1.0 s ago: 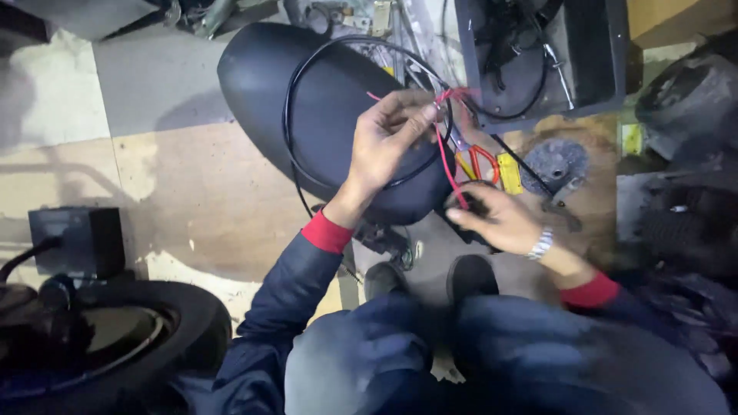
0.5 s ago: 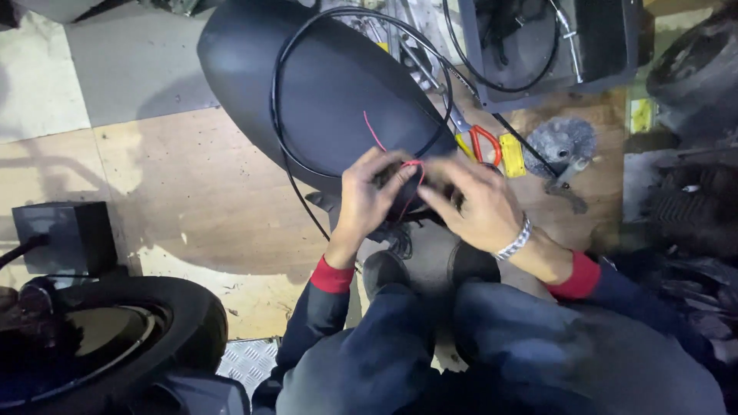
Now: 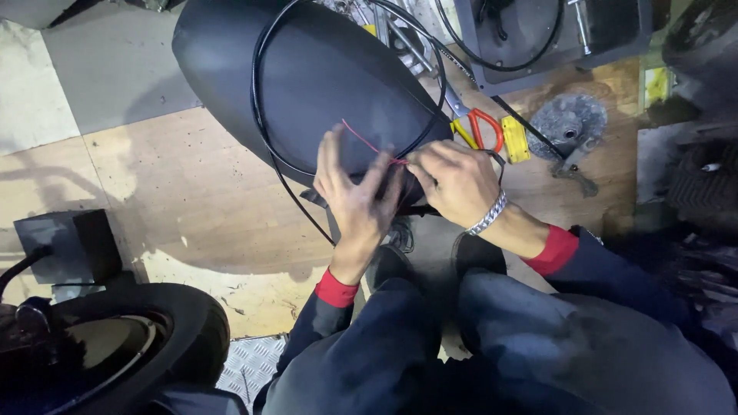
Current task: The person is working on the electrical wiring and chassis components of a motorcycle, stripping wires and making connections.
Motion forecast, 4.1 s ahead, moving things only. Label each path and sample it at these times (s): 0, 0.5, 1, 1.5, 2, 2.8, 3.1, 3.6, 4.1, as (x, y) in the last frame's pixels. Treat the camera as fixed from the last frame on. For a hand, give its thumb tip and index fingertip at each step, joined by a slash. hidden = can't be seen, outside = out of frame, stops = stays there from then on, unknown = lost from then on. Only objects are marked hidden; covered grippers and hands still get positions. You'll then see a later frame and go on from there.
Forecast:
thin red wire: (394, 160) (403, 172) (410, 181) (405, 168) (414, 174) (414, 224) (407, 267) (442, 42) hidden
black flashlight with strap: (420, 211) (420, 211) (420, 211) (420, 211) (420, 211) (420, 211) (426, 228) (581, 191) (510, 180)
left hand: (399, 166)/(393, 154) (403, 179)/(404, 170) (405, 188)/(399, 180) (401, 176)/(394, 176) (391, 173)/(389, 173) (372, 244)/(363, 236) (404, 249)/(405, 247) (438, 74)/(423, 86) (403, 103)/(394, 97)
right hand: (410, 162)/(413, 165) (413, 171)/(414, 174) (420, 177)/(417, 171) (422, 179)/(421, 168) (426, 170)/(425, 165) (486, 174)/(452, 179) (415, 248)/(407, 221) (559, 155)/(552, 179) (480, 166)/(471, 169)

